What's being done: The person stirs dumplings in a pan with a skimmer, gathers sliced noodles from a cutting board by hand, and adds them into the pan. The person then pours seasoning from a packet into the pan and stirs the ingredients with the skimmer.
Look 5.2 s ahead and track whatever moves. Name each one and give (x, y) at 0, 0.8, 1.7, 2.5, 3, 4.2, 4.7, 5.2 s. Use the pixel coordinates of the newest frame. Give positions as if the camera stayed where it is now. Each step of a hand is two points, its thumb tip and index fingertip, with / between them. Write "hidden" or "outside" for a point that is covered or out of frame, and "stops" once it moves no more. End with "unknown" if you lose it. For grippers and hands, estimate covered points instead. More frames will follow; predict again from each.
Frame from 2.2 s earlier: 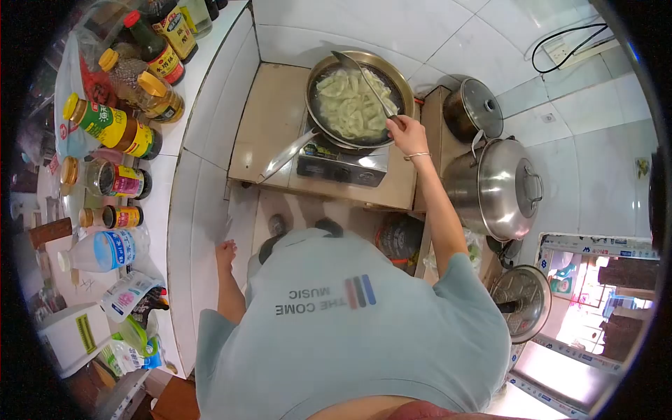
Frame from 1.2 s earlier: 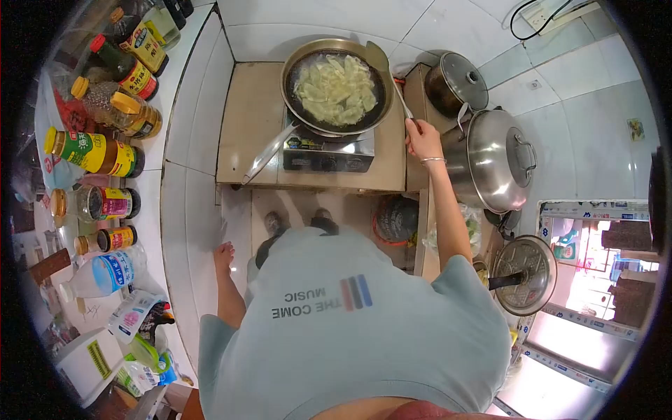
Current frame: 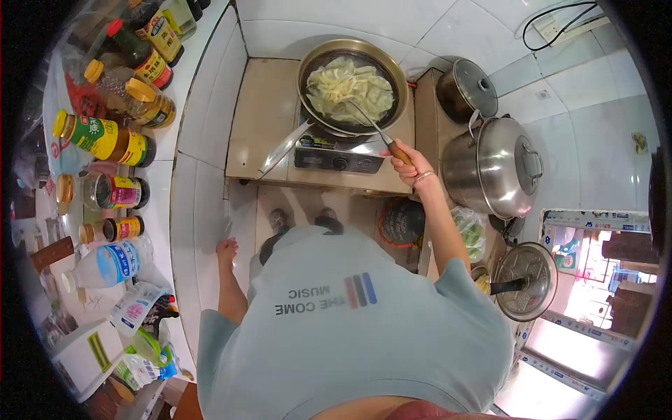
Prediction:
metal spatula with wooden handle: (370, 120) (404, 96) (383, 117) (398, 80) (428, 117) (400, 83) (397, 130) (368, 104)
left hand: (233, 239)/(235, 239) (236, 241)/(238, 241) (236, 233)/(239, 234) (239, 232)/(241, 230) (242, 222)/(244, 222) stops
right hand: (398, 140)/(383, 153) (425, 132)/(433, 130) (406, 150)/(407, 130) (418, 106)/(427, 98) (463, 131)/(465, 117) (427, 104)/(434, 95) (426, 153)/(429, 144) (381, 136)/(389, 128)

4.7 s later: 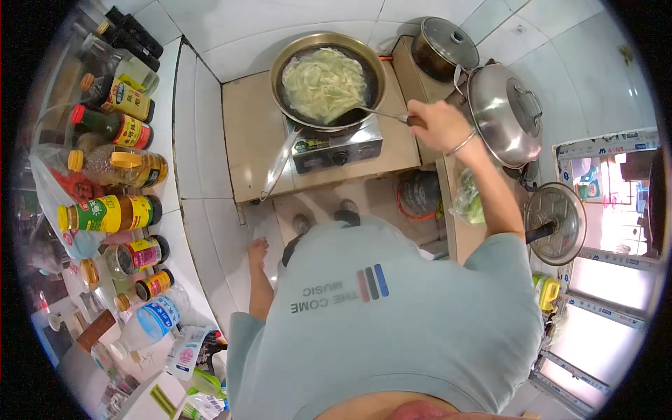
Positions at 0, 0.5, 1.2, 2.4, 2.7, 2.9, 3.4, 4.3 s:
metal spatula with wooden handle: (380, 113) (346, 94) (383, 72) (343, 78) (368, 62) (394, 77) (370, 109) (367, 62)
left hand: (263, 238)/(266, 238) (264, 243)/(266, 242) (267, 245)/(269, 245) (266, 245)/(269, 244) (267, 248)/(270, 246) (268, 247)/(270, 245) (269, 244)/(271, 244) (271, 251)/(272, 249)
right hand: (416, 127)/(416, 117) (369, 122)/(374, 111) (418, 87)/(424, 75) (364, 103)/(373, 97) (397, 82)/(404, 73) (436, 86)/(439, 73) (404, 123)/(407, 110) (396, 83)/(402, 76)

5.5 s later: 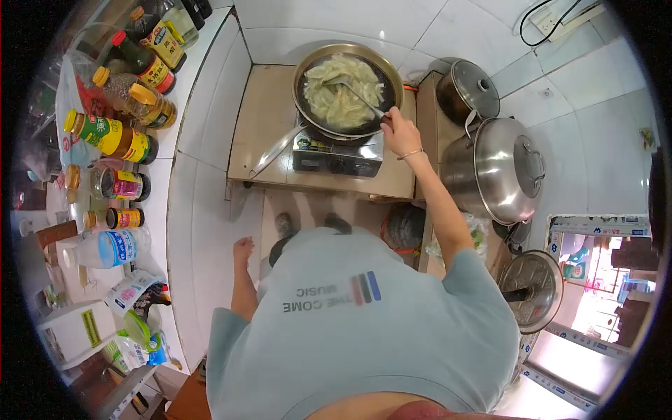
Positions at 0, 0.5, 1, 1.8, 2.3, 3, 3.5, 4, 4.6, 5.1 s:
metal spatula with wooden handle: (361, 99) (390, 80) (402, 127) (370, 124) (370, 124) (370, 124) (370, 117) (341, 101) (322, 110) (321, 109)
white and blue salt packet: (130, 292) (130, 292) (130, 292) (130, 292) (126, 292) (277, 203) (454, 147) (466, 77) (380, 79) (377, 85)
left hand: (250, 238)/(252, 238) (249, 246)/(253, 246) (251, 233)/(253, 233) (248, 289)/(250, 289) (231, 298)/(230, 292) (302, 241)/(304, 237) (393, 137)/(404, 145) (323, 143)/(311, 141) (295, 147)/(284, 145) (296, 144)/(285, 141)
right hand: (384, 126)/(389, 117) (425, 102)/(429, 96) (442, 147)/(444, 136) (281, 186)/(283, 183) (144, 285)/(138, 282) (322, 210)/(319, 199) (474, 161)/(468, 158) (491, 104)/(487, 101) (405, 84)/(405, 84) (399, 89)/(400, 91)

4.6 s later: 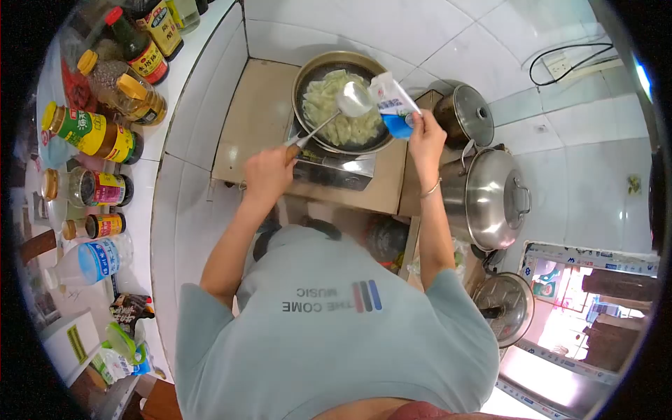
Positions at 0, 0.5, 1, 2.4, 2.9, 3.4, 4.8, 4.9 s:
metal spatula with wooden handle: (324, 124) (325, 124) (324, 125) (332, 137) (339, 144) (334, 138) (326, 141) (326, 145)
white and blue salt packet: (395, 105) (389, 109) (389, 114) (414, 121) (425, 128) (448, 136) (442, 151) (416, 141)
left hand: (294, 163)/(283, 159) (295, 160)/(284, 156) (294, 162)/(284, 160) (304, 174)/(290, 168) (313, 181)/(299, 175) (315, 167)/(302, 163) (299, 166)/(289, 157) (299, 168)/(288, 161)
right hand: (417, 113)/(416, 112) (409, 116)/(409, 117) (409, 121)/(409, 123) (436, 127)/(433, 129) (442, 136)/(439, 135) (458, 151)/(450, 146) (456, 165)/(452, 160) (438, 151)/(435, 149)

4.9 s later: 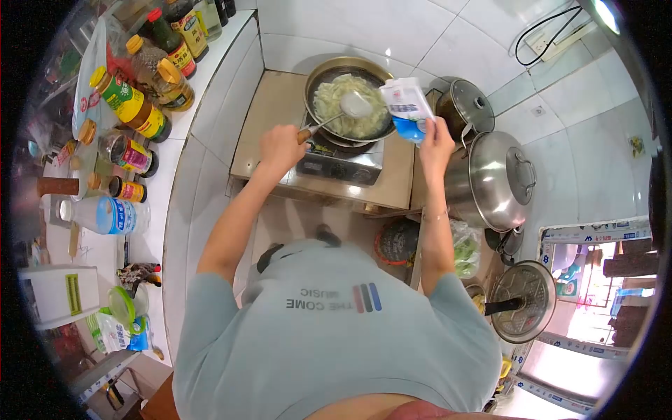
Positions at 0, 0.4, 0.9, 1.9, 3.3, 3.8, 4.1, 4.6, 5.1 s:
metal spatula with wooden handle: (331, 120) (329, 124) (332, 125) (332, 127) (323, 127) (323, 127) (323, 127) (337, 123) (396, 95)
white and blue salt packet: (407, 109) (391, 109) (400, 110) (394, 109) (171, 239) (125, 273) stops
left hand: (309, 145)/(299, 140) (306, 150)/(293, 145) (310, 149)/(297, 144) (310, 151)/(299, 142) (236, 263)/(235, 257) (214, 277)/(214, 271) (221, 258)/(221, 250) (271, 222)/(272, 215) (272, 217)/(273, 213)
right hand: (431, 121)/(428, 120) (412, 116)/(412, 117) (419, 119)/(419, 122) (412, 118)/(412, 121) (181, 230)/(178, 231) (143, 268)/(132, 256) (223, 213)/(224, 207) (310, 147)/(318, 134) (415, 71)/(415, 73)

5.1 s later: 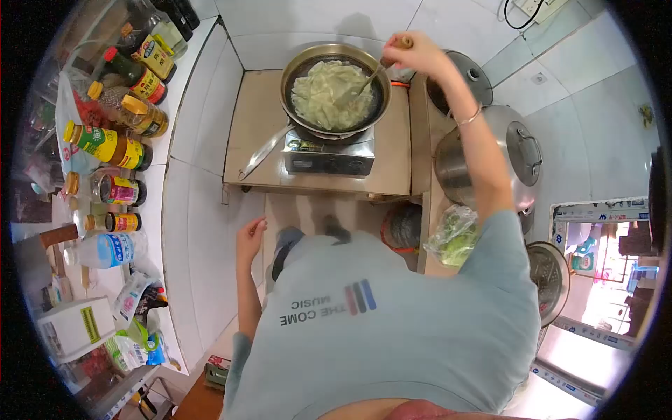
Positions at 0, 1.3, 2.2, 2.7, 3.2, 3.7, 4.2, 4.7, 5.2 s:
metal spatula with wooden handle: (371, 80) (326, 95) (346, 82) (370, 78) (347, 55) (334, 81) (370, 111) (342, 108) (336, 84)
left hand: (263, 223)/(264, 220) (235, 219)/(237, 223) (242, 232)/(244, 236) (238, 234)/(241, 235) (238, 237)/(240, 238) (241, 237)/(242, 240) (238, 220)/(241, 224) stops
right hand: (385, 51)/(387, 53) (326, 106)/(334, 101) (324, 35)/(345, 46) (385, 70)/(391, 71) (372, 47)/(373, 42) (375, 81)/(362, 70) (414, 131)/(401, 118) (366, 146)/(357, 120) (348, 118)/(347, 98)

